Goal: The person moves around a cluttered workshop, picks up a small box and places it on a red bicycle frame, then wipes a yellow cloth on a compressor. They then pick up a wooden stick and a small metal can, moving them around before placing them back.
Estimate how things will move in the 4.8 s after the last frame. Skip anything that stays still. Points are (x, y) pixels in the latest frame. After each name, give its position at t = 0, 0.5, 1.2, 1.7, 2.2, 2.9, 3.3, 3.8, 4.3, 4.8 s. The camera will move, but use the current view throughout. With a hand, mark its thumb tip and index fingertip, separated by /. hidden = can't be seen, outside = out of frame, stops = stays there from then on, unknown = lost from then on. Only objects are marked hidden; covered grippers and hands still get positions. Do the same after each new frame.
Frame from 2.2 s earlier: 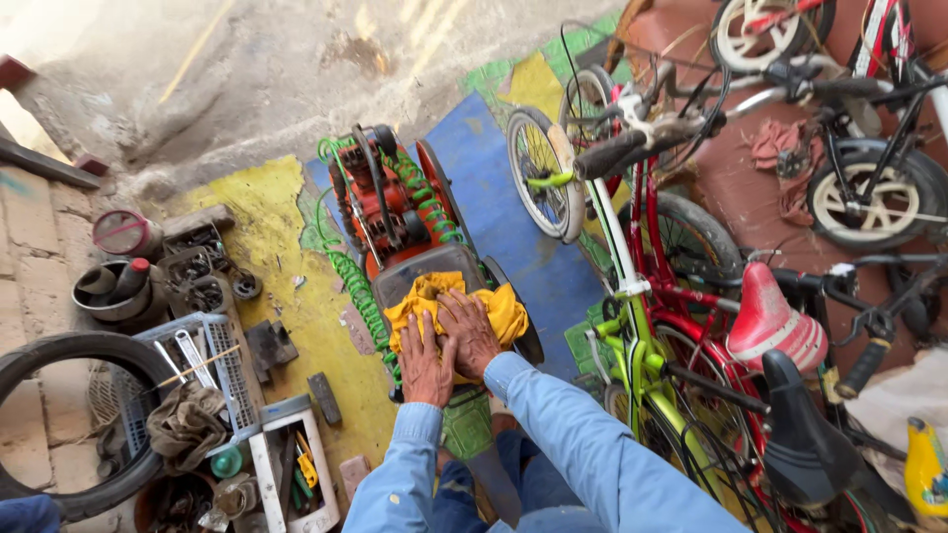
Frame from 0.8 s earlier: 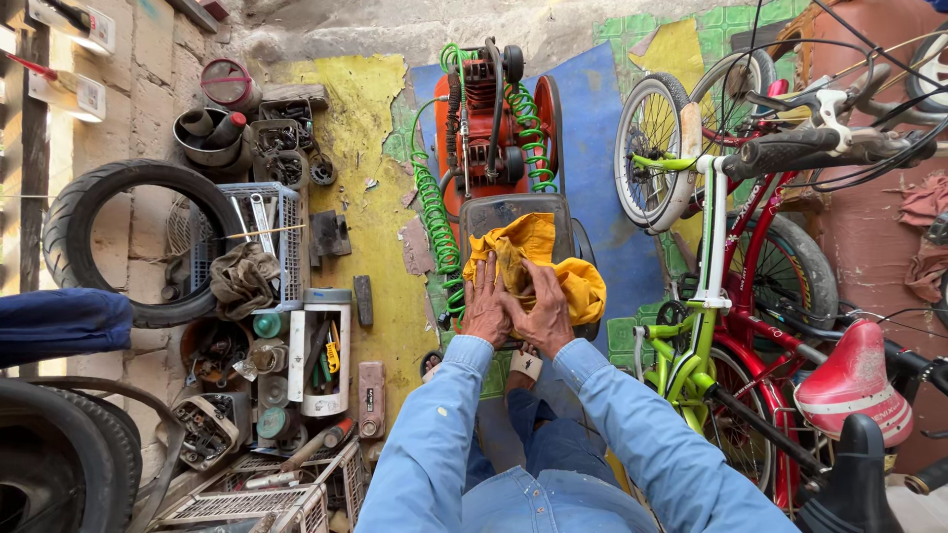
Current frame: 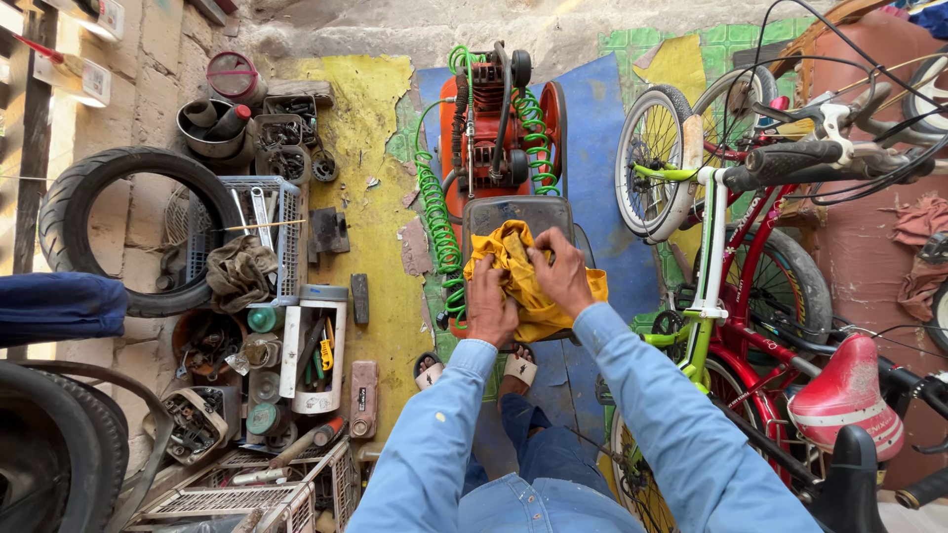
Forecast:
yellow cloth: (533, 278) (540, 284) (549, 259) (554, 249) (551, 251) (566, 238) (570, 229) stops
left hand: (508, 292)/(503, 263) (512, 259)/(504, 264) (528, 302)/(498, 261) (516, 344)/(499, 299) (457, 368)/(443, 356) (396, 405)/(384, 395) (399, 436)/(387, 432) outside/(459, 532) outside outside
right hand: (531, 247)/(540, 242) (523, 271)/(527, 260) (519, 275)/(522, 244) (503, 279)/(512, 243) (503, 277)/(511, 238) (474, 278)/(492, 244) (473, 277)/(493, 244) (473, 289)/(482, 243) (531, 505)/(525, 504) outside

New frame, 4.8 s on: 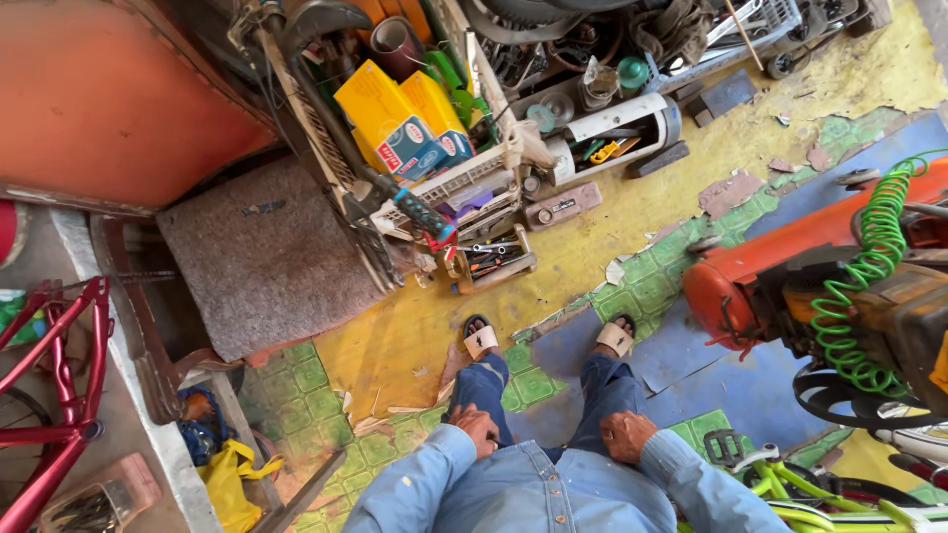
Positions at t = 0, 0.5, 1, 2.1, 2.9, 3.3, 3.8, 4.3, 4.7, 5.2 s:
claw hammer: hidden hidden hidden (623, 131) (626, 155) (684, 120) (687, 65) (690, 37) stops
left hand: (497, 446)/(498, 440) (519, 480)/(529, 479) (549, 280)/(541, 270) (554, 188)/(550, 166) (549, 185)/(546, 161) (548, 187)/(546, 161) (548, 189)/(537, 160) (543, 194)/(535, 166) (547, 197)/(536, 168) (553, 191)/(540, 159)
right hand: (604, 433)/(604, 436) (645, 473)/(653, 477) (606, 295)/(603, 299) (603, 115)/(601, 118) (609, 162)/(615, 162) (675, 120)/(678, 120) (692, 45)/(684, 50) (723, 37)/(737, 40) (743, 59)/(753, 49) (727, 62)/(722, 63)

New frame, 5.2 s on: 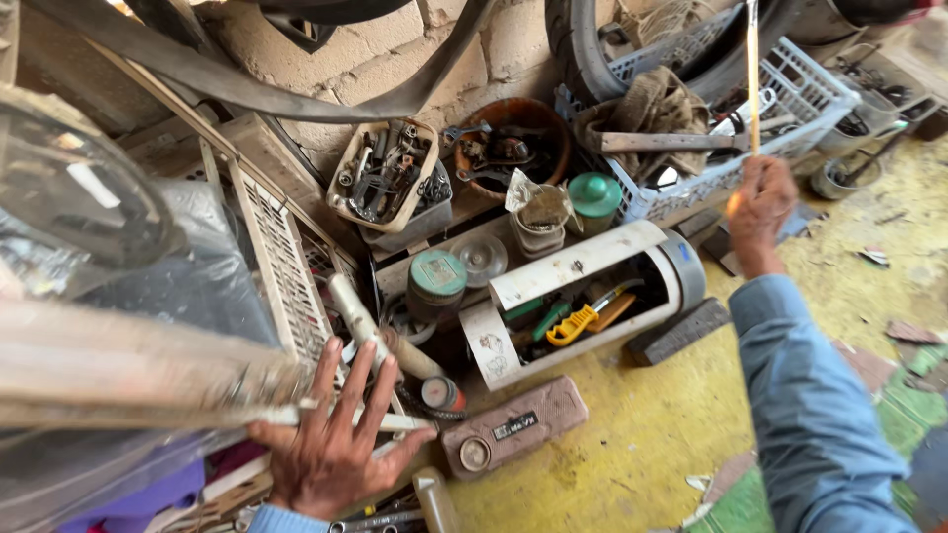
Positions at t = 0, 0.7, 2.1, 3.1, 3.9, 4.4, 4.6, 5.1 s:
long thin wooden paintbrush: (754, 92) (547, 382) outside outside (527, 466) (533, 479) (533, 483) (539, 498)
left hand: (432, 435)/(385, 361) (543, 397)/(534, 372) (312, 497)/(308, 479) (316, 489)/(308, 473) (341, 492)/(352, 477) (353, 488)/(355, 477) stops
right hand: (759, 159)/(749, 164) (610, 463)/(601, 463) (410, 503)/(402, 475) (441, 504)/(436, 473) (517, 432)/(506, 438) (510, 448)/(504, 448) (508, 457)/(507, 452) (499, 473)/(499, 461)

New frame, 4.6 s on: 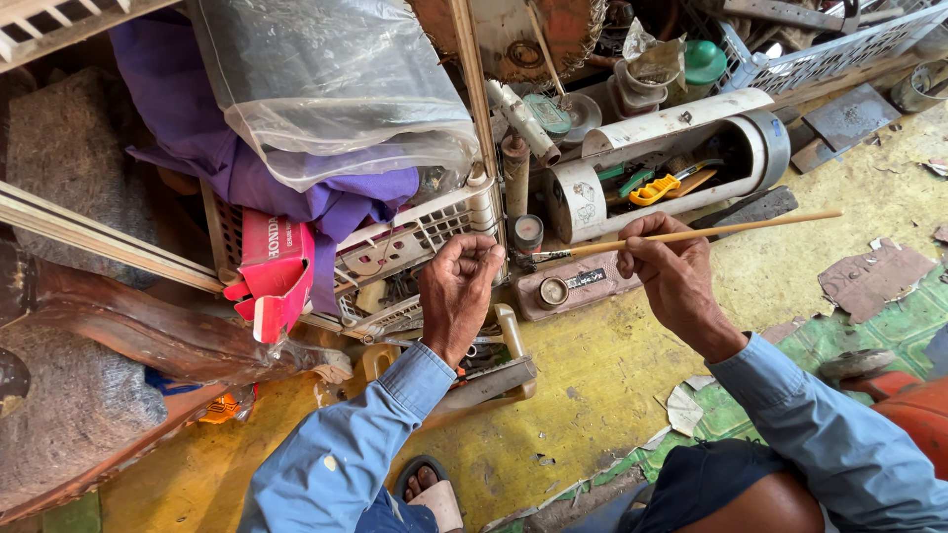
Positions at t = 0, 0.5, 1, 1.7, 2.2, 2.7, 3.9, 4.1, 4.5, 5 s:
long thin wooden paintbrush: (681, 235) (686, 249) (650, 257) (678, 234) (603, 313) (627, 232) (535, 279) (486, 288) (467, 304) (571, 293)
left hand: (499, 248)/(495, 247) (499, 252)/(493, 251) (491, 254)/(491, 260) (544, 384)/(528, 365) (520, 361)/(514, 360) (533, 311)/(510, 301) (521, 396)/(514, 393) (512, 402)/(514, 395) (525, 389)/(508, 373) (510, 273)/(499, 267)
right hand: (636, 240)/(634, 237) (623, 255)/(623, 247) (597, 270)/(598, 259) (674, 220)/(660, 239) (589, 298)/(583, 280) (577, 247)/(556, 236) (500, 286)/(496, 269) (467, 285)/(467, 278) (452, 265)/(453, 269) (580, 293)/(573, 286)

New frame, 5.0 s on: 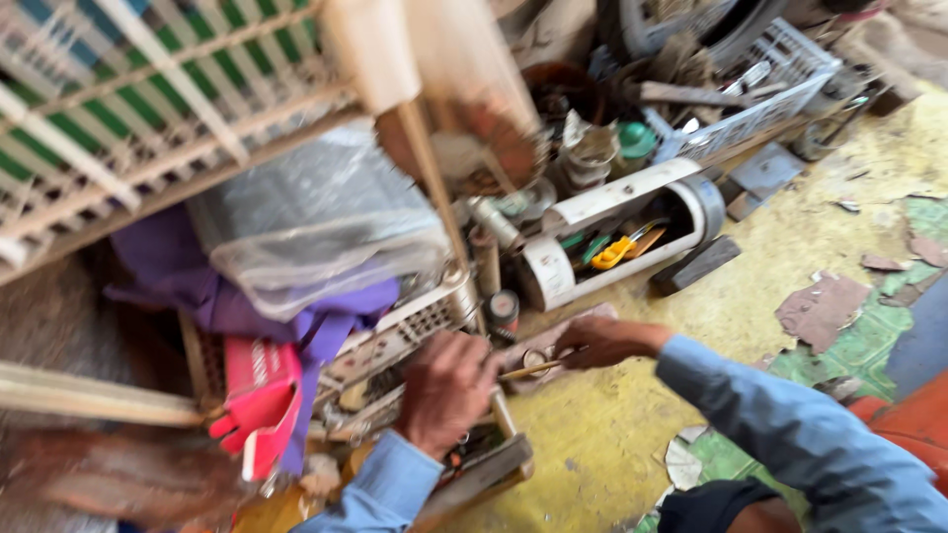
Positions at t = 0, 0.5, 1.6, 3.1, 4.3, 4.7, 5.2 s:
long thin wooden paintbrush: (554, 364) (763, 115) (762, 14) (718, 69) stops
dark rectangular sharpening stone: (693, 265) (693, 265) (693, 265) (714, 255) (717, 239) stops
left hand: (494, 360)/(483, 355) (464, 282)/(439, 275) (456, 330)/(407, 295) (479, 311)/(425, 245) (483, 311)/(430, 254) (485, 314)/(426, 273) (491, 308)/(437, 275)
right hand: (563, 364)/(555, 357) (703, 181)/(695, 183) (724, 104)/(737, 92) (681, 258)/(683, 282) (694, 271)/(703, 278) (588, 380)/(571, 325) (592, 360)/(566, 317)

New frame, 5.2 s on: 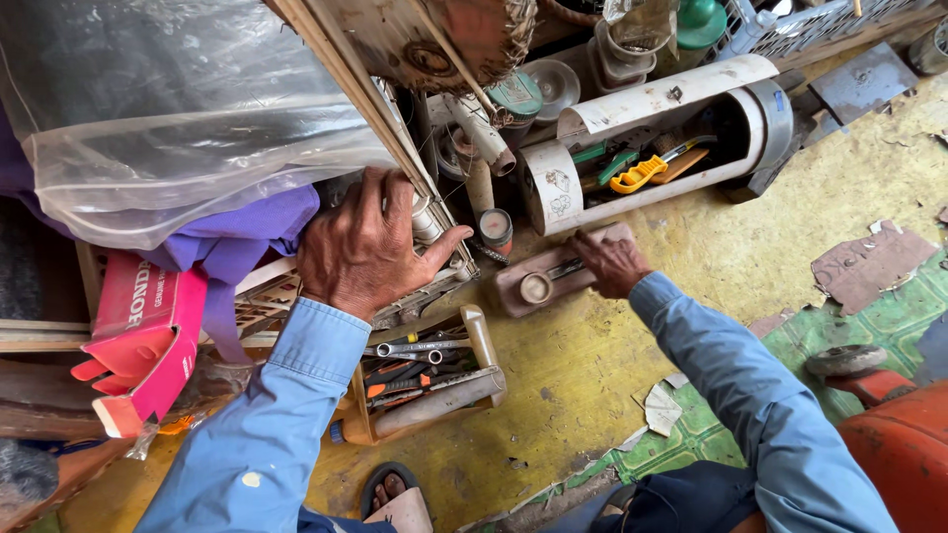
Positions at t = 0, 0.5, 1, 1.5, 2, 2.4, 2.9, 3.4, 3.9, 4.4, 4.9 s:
pink plastic tool case: (566, 268) (639, 236) stops
small metal can: (535, 289) (535, 289) (613, 251) (617, 168) (558, 46) (561, 47) (557, 59) stops
dark jar with flat pale green lid: (512, 101) (512, 101) (512, 101) (512, 101) (506, 98) (500, 95) (494, 92) (485, 36) (462, 62) (473, 60) (473, 60)
left hand: (466, 232)/(399, 183) (466, 231)/(404, 180) (466, 227)/(400, 185) (465, 228)/(399, 187) (456, 219)/(402, 183) (446, 222)/(401, 193) (445, 221)/(388, 159) stops
right hand: (590, 286)/(570, 237) (673, 245)/(676, 208) (596, 266)/(607, 224) (591, 188)/(606, 153) (554, 62)/(551, 11) (539, 48)/(545, 11) (503, 152)/(474, 63) (480, 112)/outside (473, 122)/(459, 34) (488, 125)/(479, 114) (488, 173)/(476, 154)

